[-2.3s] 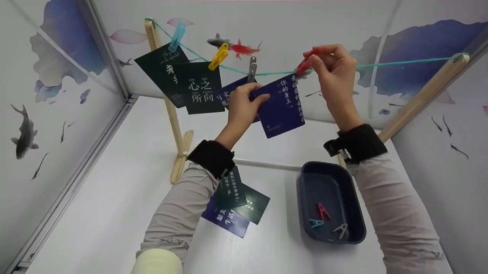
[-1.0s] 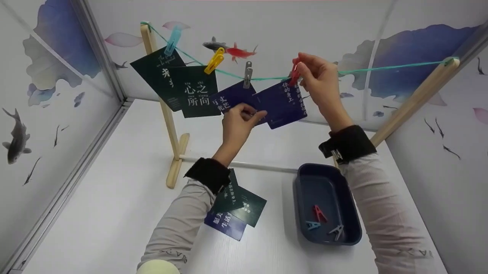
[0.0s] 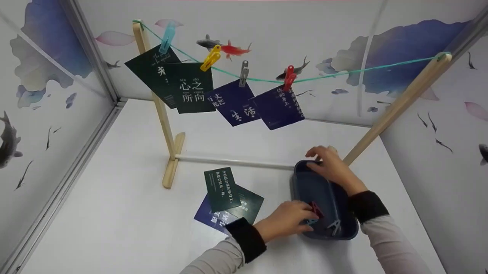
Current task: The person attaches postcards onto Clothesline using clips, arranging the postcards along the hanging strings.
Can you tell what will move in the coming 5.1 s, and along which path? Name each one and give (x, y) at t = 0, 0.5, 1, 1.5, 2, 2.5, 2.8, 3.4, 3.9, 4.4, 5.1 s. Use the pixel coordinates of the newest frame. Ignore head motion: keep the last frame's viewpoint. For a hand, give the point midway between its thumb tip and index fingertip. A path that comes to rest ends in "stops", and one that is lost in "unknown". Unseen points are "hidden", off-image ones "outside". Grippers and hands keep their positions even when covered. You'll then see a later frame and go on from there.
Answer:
dark green postcard with long text lines: (222, 189) (222, 189) (222, 189) (222, 189) (222, 189) (222, 189) (223, 189) (225, 191) (246, 197) (291, 157) (319, 109)
gray clothespin: (334, 226) (334, 226) hidden hidden hidden (316, 176) (307, 166) (304, 164) (302, 163) (326, 116) (340, 65)
left hand: (315, 221) (314, 232) (314, 234) (314, 234) (316, 232) (265, 197) (219, 180) (219, 184) (244, 183) (283, 153) (308, 106)
right hand: (310, 162) (318, 212) unknown

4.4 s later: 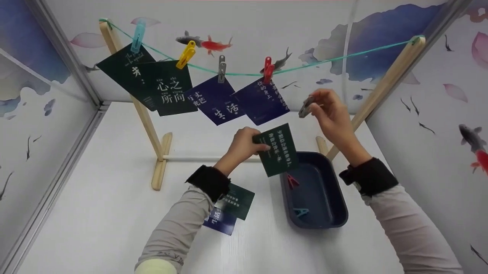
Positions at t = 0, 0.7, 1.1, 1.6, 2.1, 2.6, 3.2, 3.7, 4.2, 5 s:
dark green postcard with long text lines: (277, 150) (301, 101) (302, 100) (304, 101) (290, 98) stops
gray clothespin: (307, 107) (317, 55) (309, 62) (308, 63) (308, 65) stops
dark green postcard with short text lines: (239, 201) (239, 201) (239, 201) (239, 201) (239, 201) (239, 201) (239, 201) (239, 201) (239, 201) (224, 199)
light blue clothespin: (300, 212) (300, 212) (300, 212) (300, 212) (300, 212) (300, 212) (300, 212) hidden hidden (301, 166)
left hand: (269, 147) (290, 98) (292, 93) (292, 101) (287, 136) (306, 196) (304, 224) (303, 225) (304, 225) (238, 188)
right hand: (311, 102) (323, 44) (314, 52) (312, 52) (315, 54) (327, 73) (294, 185) (297, 205) (296, 188) (301, 170)

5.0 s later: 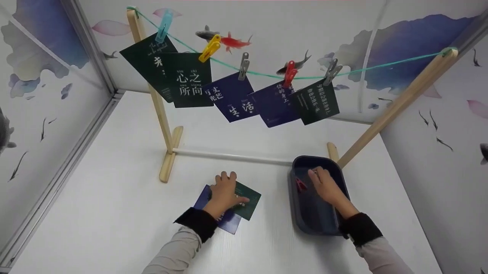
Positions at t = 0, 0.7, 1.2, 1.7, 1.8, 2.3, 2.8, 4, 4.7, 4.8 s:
dark green postcard with short text lines: (242, 200) (244, 194) (282, 174) (323, 157) (332, 146) (364, 111) (368, 99) (357, 103) stops
light blue clothespin: (314, 171) (309, 180) (335, 154) (373, 105) (379, 98) (386, 64) (383, 66) (376, 70) stops
left hand: (246, 188) (236, 185) (265, 167) (303, 149) (310, 142) (340, 100) (346, 88) (301, 160) (315, 227) (315, 233)
right hand: (312, 175) (307, 179) (340, 148) (382, 104) (388, 94) (394, 57) (393, 55) (380, 101) (306, 188) (305, 189)

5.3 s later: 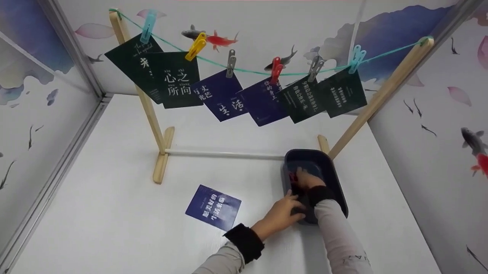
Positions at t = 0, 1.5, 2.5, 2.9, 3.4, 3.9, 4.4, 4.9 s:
blue postcard with bold white text: (213, 207) (218, 211) (312, 139) (352, 114) (383, 91) (383, 83) (383, 85) (385, 89)
red clothespin: (294, 178) (297, 201) (367, 115) (395, 65) (414, 34) (415, 38) (411, 43) (406, 48)
left hand: (307, 213) (212, 206) (299, 138) (344, 113) (373, 85) (373, 78) (373, 81) (373, 82)
right hand: (299, 176) (300, 199) (370, 114) (398, 62) (418, 28) (420, 28) (418, 30) (413, 34)

